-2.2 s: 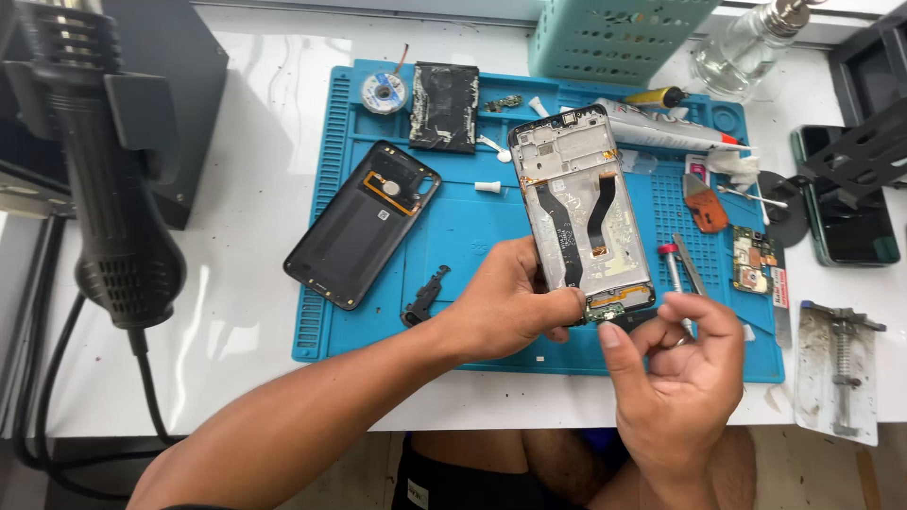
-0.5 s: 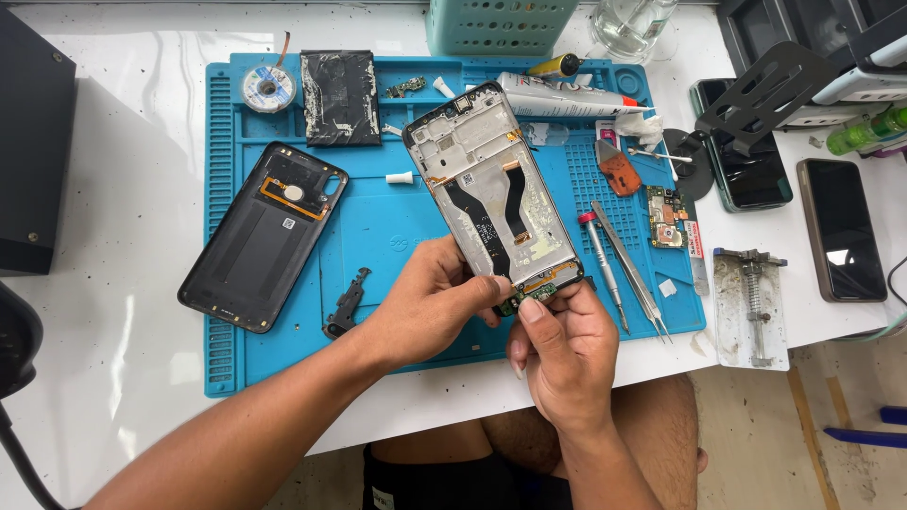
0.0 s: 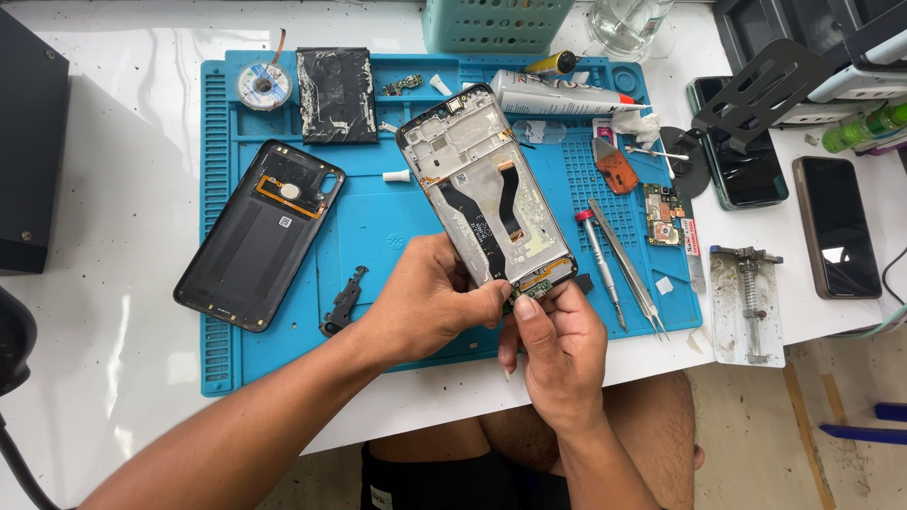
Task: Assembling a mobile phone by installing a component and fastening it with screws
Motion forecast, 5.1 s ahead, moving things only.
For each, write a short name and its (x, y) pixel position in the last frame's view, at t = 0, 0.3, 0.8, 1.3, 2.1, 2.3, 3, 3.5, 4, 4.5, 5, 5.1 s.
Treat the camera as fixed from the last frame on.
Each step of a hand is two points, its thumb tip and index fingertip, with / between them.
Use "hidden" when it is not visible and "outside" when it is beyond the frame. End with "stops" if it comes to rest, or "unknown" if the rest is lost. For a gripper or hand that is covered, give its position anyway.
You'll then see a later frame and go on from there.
phone chassis with flex cables: (486, 194) (487, 195) (483, 197) (489, 196) (488, 203) (491, 202) (493, 213) (487, 203) (487, 204) (496, 206) stops
left hand: (507, 289)/(499, 293) (507, 287)/(502, 298) (506, 294)/(497, 312) (509, 308)/(512, 307) (511, 308)/(517, 301) (517, 303)/(527, 293) (509, 296)/(518, 298) (509, 291)/(504, 300) (504, 297)/(496, 308) (522, 303)/(517, 310) (515, 301)/(507, 306) (513, 303)/(501, 310)
right hand: (523, 301)/(512, 291) (523, 303)/(512, 292) (527, 304)/(514, 292) (530, 305)/(524, 309) (544, 302)/(530, 320) (547, 298)/(534, 319) (547, 304)/(528, 303) (527, 313)/(518, 295) (513, 312)/(518, 309) (526, 315)/(520, 308) (544, 308)/(523, 310) (543, 306)/(523, 312)

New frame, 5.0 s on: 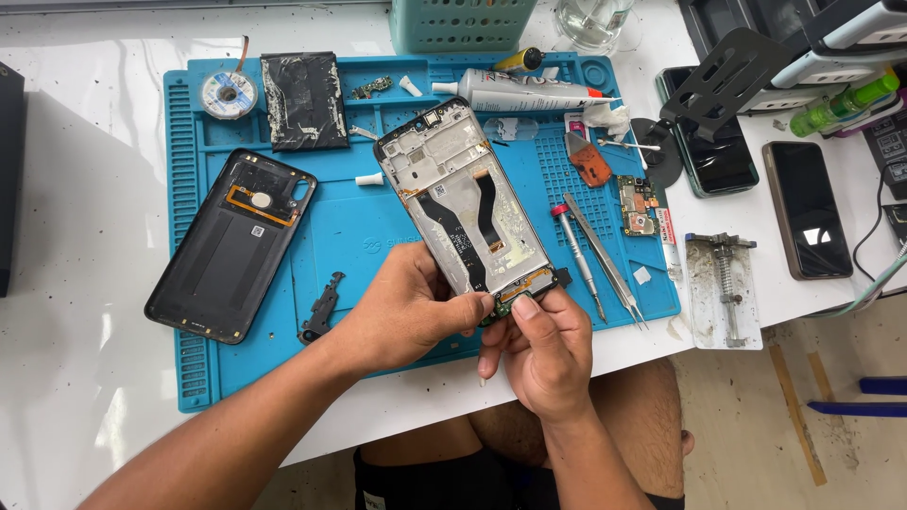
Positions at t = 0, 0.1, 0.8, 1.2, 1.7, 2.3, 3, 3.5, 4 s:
phone chassis with flex cables: (465, 207) (465, 206) (437, 183) (411, 170) (412, 173) (420, 179) (427, 196) (428, 212) (433, 221)
black plastic speaker cover: (563, 278) (563, 278) (563, 278) (563, 278) (534, 313) (545, 317) (529, 308) (519, 282) (520, 294)
left hand: (489, 300)/(482, 305) (488, 301)/(477, 309) (475, 280)/(462, 285) (466, 258)/(481, 240) (460, 255)/(468, 253) (467, 264)/(482, 249) (485, 275)/(486, 274) (490, 277)/(489, 254) (494, 288)/(495, 270)
right hand: (521, 304)/(502, 308) (520, 303)/(501, 309) (529, 304)/(514, 286) (550, 302)/(551, 262) (540, 314)/(547, 296) (556, 321)/(570, 286) (543, 304)/(566, 242) (537, 281)/(563, 251) (541, 281)/(566, 262)

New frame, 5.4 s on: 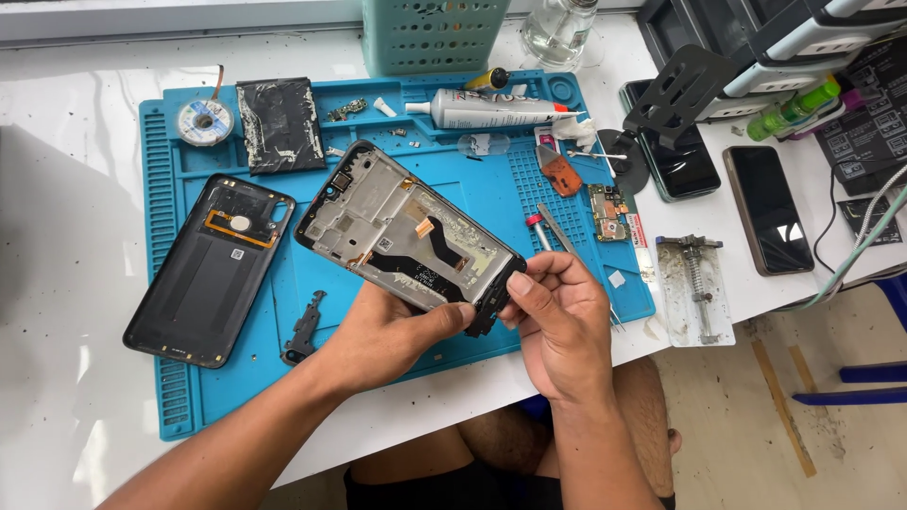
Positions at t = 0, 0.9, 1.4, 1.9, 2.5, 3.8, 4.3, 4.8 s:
phone chassis with flex cables: (410, 235) (416, 231) (418, 227) (423, 229) (425, 228) (436, 233) (488, 191) (471, 202)
left hand: (492, 294)/(478, 308) (472, 306)/(471, 302) (466, 305)/(473, 301) (495, 309)/(489, 300) (485, 321)/(478, 313) (488, 331)/(478, 324) (486, 313)/(476, 300) (477, 304)/(469, 330)
right hand: (514, 278)/(529, 268) (514, 284)/(510, 278) (513, 283)/(510, 275) (519, 279)/(514, 273) (512, 285)/(494, 295) (498, 302)/(488, 323) (511, 286)/(490, 279) (505, 305)/(486, 301)

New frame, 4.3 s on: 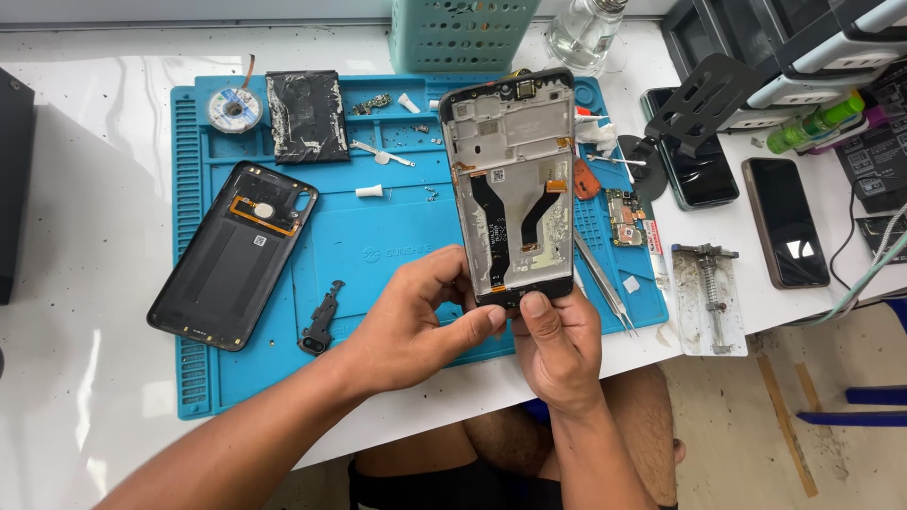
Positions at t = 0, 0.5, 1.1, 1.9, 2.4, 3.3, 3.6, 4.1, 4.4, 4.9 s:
phone chassis with flex cables: (513, 191) (495, 201) (473, 226) (476, 225) (478, 219) (482, 207) (483, 210) (486, 224) (496, 230) (504, 234)
black plastic speaker cover: (523, 295) (520, 299) (518, 298) (521, 297) (520, 299) (523, 303) (523, 308) (521, 309) (538, 299) (548, 297)
left hand: (505, 312)/(494, 298) (497, 302)/(487, 327) (487, 290)/(482, 344) (510, 312)/(494, 333) (515, 308)/(498, 334) (516, 311)/(499, 341) (524, 311)/(502, 341) (497, 283)/(485, 332) (477, 280)/(455, 297) (454, 275)/(482, 230)
right hand: (531, 286)/(510, 278) (522, 305)/(503, 300) (533, 289)/(517, 313) (523, 293)/(513, 318) (515, 296)/(507, 320) (536, 296)/(502, 322) (538, 296)/(508, 313) (547, 286)/(526, 303) (561, 274)/(549, 293) (563, 269)/(550, 291)

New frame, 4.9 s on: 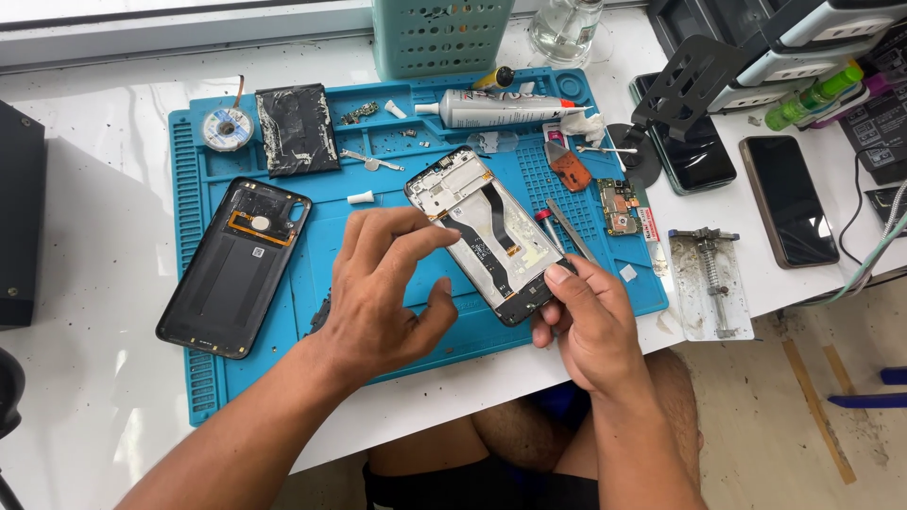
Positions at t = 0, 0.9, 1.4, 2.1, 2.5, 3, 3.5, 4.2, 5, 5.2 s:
phone chassis with flex cables: (489, 234) (450, 282) (452, 285) (442, 283) stops
black plastic speaker cover: (534, 293) (514, 328) (515, 329) (505, 312) (509, 306) stops
silver screwdriver with red cap: (554, 237) (554, 237) (554, 237) (554, 237) (554, 237) (540, 254) (513, 204) (450, 168) (474, 167) (514, 178)
left hand: (436, 278)/(457, 232) (479, 346)/(520, 294) (480, 354)/(508, 317) (478, 347)/(503, 308) (478, 347)/(501, 310) (491, 340)/(496, 310) (498, 355)/(497, 316) (499, 355)/(501, 314) (502, 343)/(503, 307) (498, 345)/(504, 303)
right hand: (549, 265)/(538, 287) (522, 294)/(533, 321) (530, 293)/(504, 284) (546, 363)/(546, 294) (579, 296)/(585, 255) (558, 264)/(556, 217) (532, 205)/(565, 146) (461, 169)/(487, 122) (475, 168)/(504, 128) (514, 188)/(547, 144)

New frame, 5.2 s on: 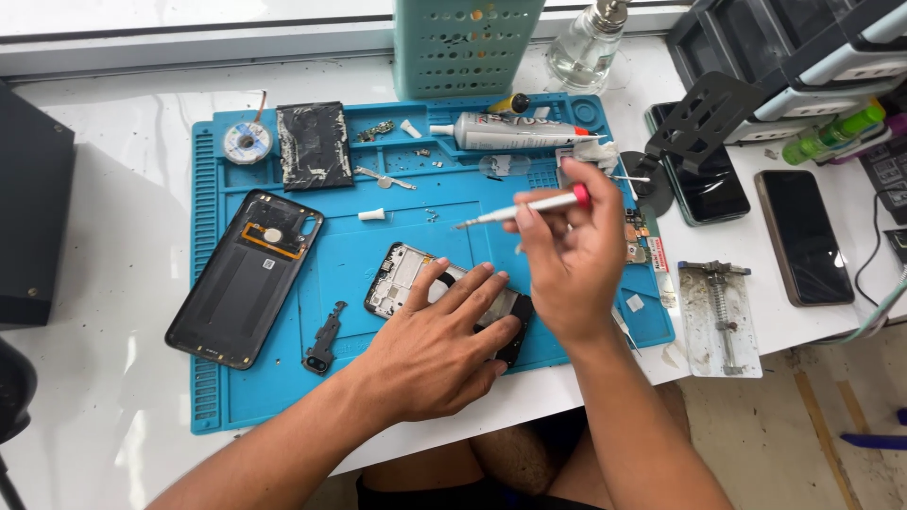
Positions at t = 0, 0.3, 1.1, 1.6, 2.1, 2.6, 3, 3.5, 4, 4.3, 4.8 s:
silver screwdriver with red cap: (524, 208) (596, 296) (596, 338) (584, 349) (584, 352) (582, 351) (585, 350) stops
left hand: (500, 366)/(508, 324) (499, 366)/(506, 324) (493, 331)/(483, 328) (505, 323)/(502, 326) (491, 319)/(496, 321) (494, 326)/(496, 323) (492, 321)/(492, 334) (498, 330)/(494, 330) (497, 327)/(495, 332) (498, 331)/(496, 337) (500, 340)/(499, 328)
right hand: (525, 211)/(561, 170) (607, 301)/(653, 280) (613, 350)/(651, 335) (598, 361)/(634, 343) (600, 364)/(633, 347) (600, 362)/(632, 344) (600, 361)/(633, 343) (604, 361)/(637, 339) (606, 362)/(642, 339) (607, 360)/(641, 336) (611, 357)/(649, 331)

